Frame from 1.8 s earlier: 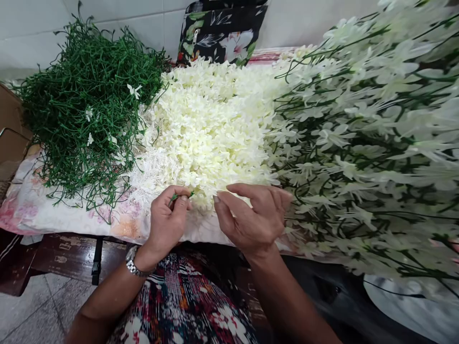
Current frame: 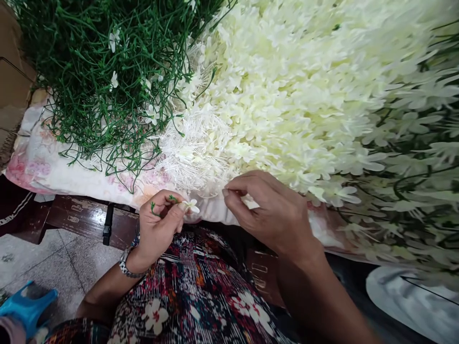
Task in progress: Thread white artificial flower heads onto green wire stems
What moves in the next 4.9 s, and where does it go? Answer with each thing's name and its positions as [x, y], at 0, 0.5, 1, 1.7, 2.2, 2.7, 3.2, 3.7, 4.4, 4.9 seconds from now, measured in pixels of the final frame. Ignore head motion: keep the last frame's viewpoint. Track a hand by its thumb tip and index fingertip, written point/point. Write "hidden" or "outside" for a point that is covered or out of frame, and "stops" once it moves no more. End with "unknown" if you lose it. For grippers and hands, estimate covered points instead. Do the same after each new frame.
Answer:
green wire stem: [162, 204] [171, 202] [174, 201] [178, 204] [180, 209] [186, 207] [195, 227] [203, 238] [202, 244] [204, 243]
white flower head: [191, 205] [199, 207] [203, 206] [204, 208] [211, 219] [213, 218] [230, 225] [224, 220] [221, 221] [220, 222]
thin white stamen: [223, 192] [217, 213] [212, 207] [210, 209] [216, 218] [219, 216] [243, 221] [235, 221] [232, 225] [226, 224]
left hand: [185, 204]/[185, 205] [193, 202]/[193, 204] [198, 203]/[200, 207] [202, 206]/[202, 207] [210, 215]/[213, 214] [210, 213]/[217, 211] [205, 217]/[227, 210] [205, 221]/[220, 215] [202, 221]/[216, 214] [202, 221]/[214, 225]
right hand: [231, 191]/[228, 194] [217, 216]/[219, 215] [209, 209]/[208, 205] [209, 213]/[211, 212] [213, 220]/[215, 219] [220, 220]/[219, 217] [238, 222]/[239, 226] [234, 224]/[232, 223] [229, 225]/[226, 225] [228, 225]/[223, 225]

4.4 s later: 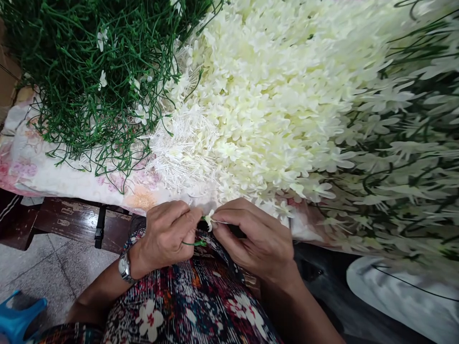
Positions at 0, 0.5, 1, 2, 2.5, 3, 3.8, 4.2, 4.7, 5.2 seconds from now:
green wire stem: [191, 243] [193, 241] [192, 231] [192, 222] [185, 214] [191, 229] [185, 214] [178, 209] [180, 204] [180, 201]
white flower head: [209, 219] [208, 220] [206, 215] [204, 209] [201, 205] [205, 210] [202, 205] [202, 211] stops
thin white stamen: [219, 223] [214, 222] [210, 218] hidden hidden hidden hidden hidden hidden hidden
left hand: [192, 219]/[205, 212] [192, 219]/[203, 224] [193, 215]/[202, 221] [192, 212]/[203, 215] [193, 208]/[202, 210] [189, 213]/[202, 209] [192, 206]/[200, 209] [194, 209]/[202, 219] [191, 207]/[193, 221] [193, 208]/[198, 218]
right hand: [217, 223]/[214, 222] [216, 223]/[211, 223] [212, 219]/[208, 218] [210, 213]/[206, 214] [207, 211]/[203, 209] [214, 213]/[209, 215] [212, 211]/[206, 208] [215, 217]/[209, 214] [208, 214]/[203, 213] [210, 213]/[203, 211]

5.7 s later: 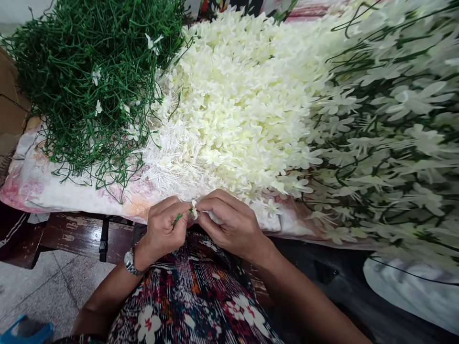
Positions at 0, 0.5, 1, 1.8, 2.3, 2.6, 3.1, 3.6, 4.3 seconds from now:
green wire stem: [177, 219] [179, 218] [169, 225] [193, 218] [174, 210] [174, 215] [180, 216] [150, 220] [152, 221]
white flower head: [194, 209] [196, 209] [194, 246] [200, 251] [200, 215] [195, 239] [186, 254] [160, 254] [163, 248]
thin white stamen: hidden hidden [204, 250] [197, 258] [199, 225] [193, 246] [190, 262] [165, 261] [167, 254]
white flower head: hidden hidden hidden hidden hidden hidden [195, 198] [165, 203] [168, 193]
left hand: [185, 213]/[194, 216] [186, 211]/[195, 203] [172, 199]/[181, 196] [183, 216]/[197, 210] [175, 209]/[185, 207] [177, 204]/[182, 202] [198, 204]/[200, 194] [158, 201]/[161, 203] [163, 193]/[161, 196]
right hand: [203, 211]/[197, 213] [206, 212]/[200, 213] [211, 249]/[204, 236] [208, 220]/[204, 209] [235, 208]/[231, 206] [228, 198]/[224, 195] [229, 202]/[224, 200] [197, 189]/[190, 185] [204, 185]/[198, 184]

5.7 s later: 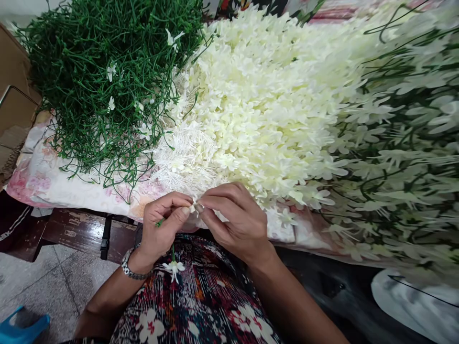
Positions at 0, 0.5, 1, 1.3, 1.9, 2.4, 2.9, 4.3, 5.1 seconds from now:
green wire stem: [168, 237] [170, 231] [175, 231] [183, 233] [187, 230] [196, 224] [197, 220] [198, 214] [199, 214]
white flower head: [174, 269] [176, 261] [174, 265] [182, 265] [182, 266] [180, 262] [178, 258] [179, 256] [181, 254]
thin white stamen: [174, 278] [178, 272] [176, 274] [186, 274] [187, 276] [184, 267] [181, 266] [182, 262] [185, 261]
white flower head: [195, 206] [195, 209] [206, 213] [192, 243] [223, 221] [213, 226] [208, 223] [208, 214] [207, 212]
thin white stamen: [201, 206] [200, 210] [216, 209] [198, 244] [238, 220] [222, 224] [215, 220] hidden hidden
left hand: [191, 208]/[193, 212] [194, 208]/[195, 210] [193, 207]/[194, 210] [196, 216]/[202, 214] [196, 215]/[198, 215] [197, 222]/[207, 221] [199, 218]/[205, 221] [196, 214]/[201, 220] [196, 212]/[204, 219]
right hand: [205, 209]/[198, 205] [201, 212]/[195, 208] [210, 214]/[207, 212] [202, 243]/[194, 241] [224, 220]/[223, 218] [219, 225]/[211, 223] [215, 223]/[211, 221] [215, 219]/[211, 216] [214, 217]/[208, 216]

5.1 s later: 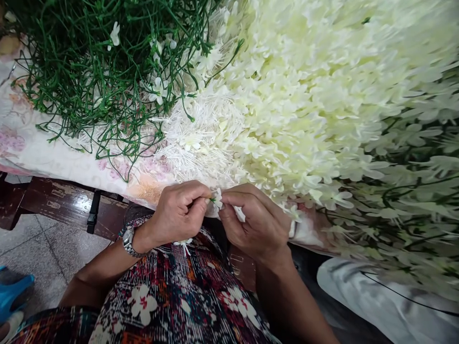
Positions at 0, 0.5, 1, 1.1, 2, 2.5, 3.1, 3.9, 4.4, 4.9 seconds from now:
green wire stem: [208, 201] [207, 199] [206, 198] [211, 202] [215, 197] [192, 228] [190, 235] hidden hidden hidden
white flower head: [183, 243] [180, 242] [180, 239] [185, 241] [185, 249] [185, 254] [180, 259] hidden hidden hidden
thin white stamen: [186, 250] [183, 248] [182, 246] [187, 247] [185, 259] [184, 266] [177, 269] hidden hidden hidden
white flower head: [217, 200] [214, 199] [219, 202] [223, 205] [225, 199] [232, 204] [230, 217] hidden hidden hidden
thin white stamen: hidden hidden [231, 206] [236, 209] [241, 208] [244, 208] hidden hidden hidden hidden
left hand: [205, 199]/[213, 207] [204, 199]/[211, 207] [206, 200]/[214, 202] [210, 203]/[219, 205] [216, 198]/[223, 202] [224, 203]/[218, 205] [225, 214]/[222, 216] [228, 201]/[243, 180] [200, 198]/[210, 191] [192, 196]/[205, 191]
right hand: [223, 205]/[219, 204] [220, 204]/[215, 203] [229, 211]/[228, 204] [231, 211]/[228, 207] [231, 205]/[230, 206] [251, 219]/[266, 207] [242, 223]/[239, 221] unknown

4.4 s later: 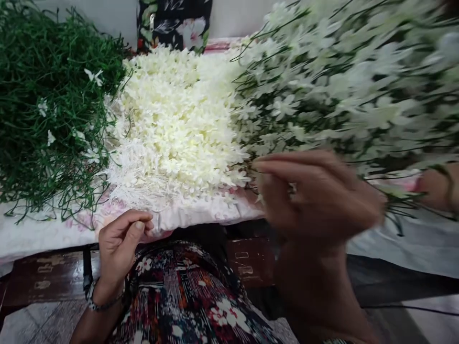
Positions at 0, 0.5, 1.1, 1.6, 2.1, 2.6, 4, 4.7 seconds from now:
white flower head: hidden hidden [158, 220] [129, 216] [139, 219] [152, 216] [159, 221] [169, 224]
thin white stamen: hidden hidden hidden hidden [159, 205] [163, 209] [165, 219] [178, 223]
left hand: [141, 225]/[147, 217] [142, 225]/[149, 217] [153, 223]/[156, 222] [125, 219]/[129, 217] [135, 221]/[140, 220] [147, 218]/[152, 217] [152, 225]/[153, 215] [109, 229]/[108, 221]
right hand: [258, 178]/[254, 170] [194, 209]/[191, 210] [166, 218]/[160, 215] [142, 202]/[141, 206] [167, 204]/[162, 206] [174, 210]/[169, 212] [170, 221]/[167, 223] [174, 225]/[171, 226]

